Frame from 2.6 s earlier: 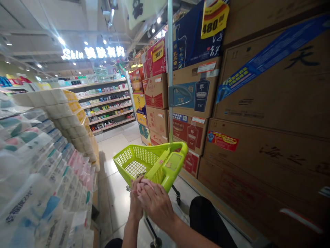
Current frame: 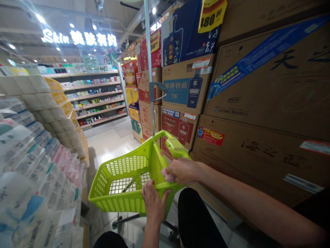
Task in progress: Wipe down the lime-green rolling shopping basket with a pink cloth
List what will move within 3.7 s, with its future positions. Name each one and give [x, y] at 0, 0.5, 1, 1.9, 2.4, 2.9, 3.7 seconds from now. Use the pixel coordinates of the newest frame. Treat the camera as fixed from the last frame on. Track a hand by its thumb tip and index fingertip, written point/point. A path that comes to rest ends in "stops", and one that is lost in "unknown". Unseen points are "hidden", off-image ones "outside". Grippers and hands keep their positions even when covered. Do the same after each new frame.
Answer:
lime-green rolling shopping basket: [137, 179] [135, 178] [130, 175] [131, 170] [132, 172] stops
pink cloth: [168, 174] [174, 171] [180, 160] [174, 169] [174, 166] [168, 166] [157, 166]
left hand: [164, 189]/[153, 182] [152, 185]/[147, 186] [152, 180]/[147, 182] [152, 171]/[152, 175] [156, 168]/[157, 171] [151, 170]/[152, 170] [141, 181]/[144, 182]
right hand: [175, 177]/[174, 178] [167, 176]/[161, 171] [174, 169]/[170, 159] [168, 174]/[174, 166] [170, 170]/[176, 163] unknown

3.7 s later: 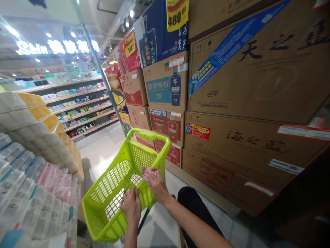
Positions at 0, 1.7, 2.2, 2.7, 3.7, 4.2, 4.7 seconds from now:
lime-green rolling shopping basket: [124, 183] [127, 177] [124, 180] [122, 180] [130, 180] [134, 178] [134, 182]
pink cloth: [148, 172] [130, 189] [162, 145] [159, 155] [158, 165] [162, 153] [159, 162]
left hand: [134, 190]/[137, 190] [99, 219]/[103, 209] [131, 181]/[136, 183] [135, 176]/[138, 175] [147, 171]/[148, 169] [147, 172]/[150, 171] [144, 175]/[151, 177]
right hand: [151, 173]/[146, 167] [127, 199]/[123, 196] [160, 153]/[160, 144] [157, 159]/[161, 150] [156, 170]/[156, 163] [159, 160]/[159, 154] [156, 167]/[156, 160]

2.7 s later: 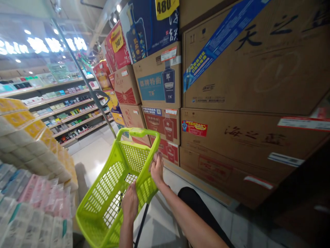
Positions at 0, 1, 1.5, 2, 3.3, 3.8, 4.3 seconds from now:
lime-green rolling shopping basket: [118, 189] [126, 189] [130, 186] [130, 191] [126, 200] hidden hidden
pink cloth: [156, 158] [155, 168] [159, 155] [156, 165] [151, 183] [149, 177] [148, 186]
left hand: [132, 184]/[135, 181] [144, 177]/[146, 173] [144, 178]/[147, 176] [141, 183]/[149, 183] [133, 194]/[148, 193] unknown
right hand: [154, 162]/[158, 152] [154, 173]/[153, 166] [157, 163]/[156, 157] [153, 171]/[153, 163] [151, 188]/[149, 182] [150, 189]/[149, 181] [148, 192]/[147, 186]

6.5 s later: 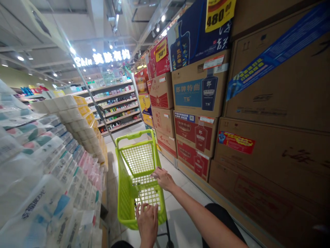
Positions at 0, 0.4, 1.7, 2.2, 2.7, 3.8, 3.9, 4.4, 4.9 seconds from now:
lime-green rolling shopping basket: [139, 179] [142, 178] [148, 171] [148, 172] [147, 171] [143, 170] [143, 171] [140, 172] [138, 174]
pink cloth: [156, 174] [162, 189] [168, 196] [187, 191] [187, 186] [183, 183] [183, 183] [184, 184] [182, 201]
left hand: [154, 208]/[157, 211] [151, 212]/[154, 211] [156, 205]/[162, 212] [160, 208]/[165, 213] [163, 208]/[167, 212] [165, 203]/[168, 204] [166, 201]/[169, 203] [155, 193]/[158, 188] [160, 188]/[162, 184]
right hand: [157, 177]/[152, 178] [163, 195]/[159, 195] [168, 206]/[161, 195] [183, 197]/[184, 188] [185, 188]/[184, 179] [183, 194]/[185, 183] unknown

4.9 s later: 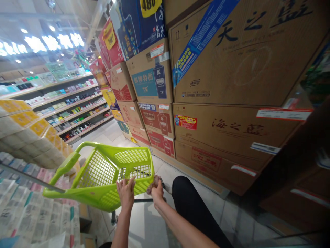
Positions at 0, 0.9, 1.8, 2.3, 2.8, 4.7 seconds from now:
lime-green rolling shopping basket: [108, 176] [107, 185] [110, 177] [111, 179] [116, 179] [120, 166]
pink cloth: [154, 184] [151, 171] [149, 156] [152, 168] [143, 176] [137, 161]
left hand: [133, 181]/[135, 176] [141, 179]/[143, 179] [135, 188]/[135, 191] [137, 184]/[137, 182] [125, 189]/[130, 184] [108, 181]/[113, 172]
right hand: [152, 183]/[154, 173] [153, 176]/[146, 172] [151, 158]/[147, 159] [156, 172]/[150, 172] [143, 182]/[137, 177] [131, 165]/[130, 164]

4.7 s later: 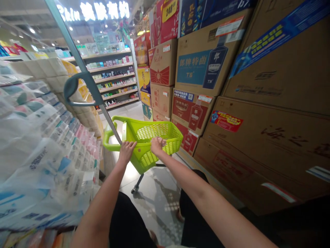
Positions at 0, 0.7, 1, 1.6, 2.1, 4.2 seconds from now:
pink cloth: [160, 141] [146, 143] [132, 143] [141, 146] [144, 149] [157, 150]
left hand: [133, 148]/[138, 143] [121, 146]/[120, 140] [121, 144]/[119, 142] [129, 142]/[127, 143] [134, 139]/[134, 142] [143, 147]/[144, 144]
right hand: [154, 143]/[152, 142] [138, 148]/[136, 144] [127, 146]/[124, 144] [134, 152]/[137, 144] [136, 151]/[144, 144] [150, 149]/[155, 144]

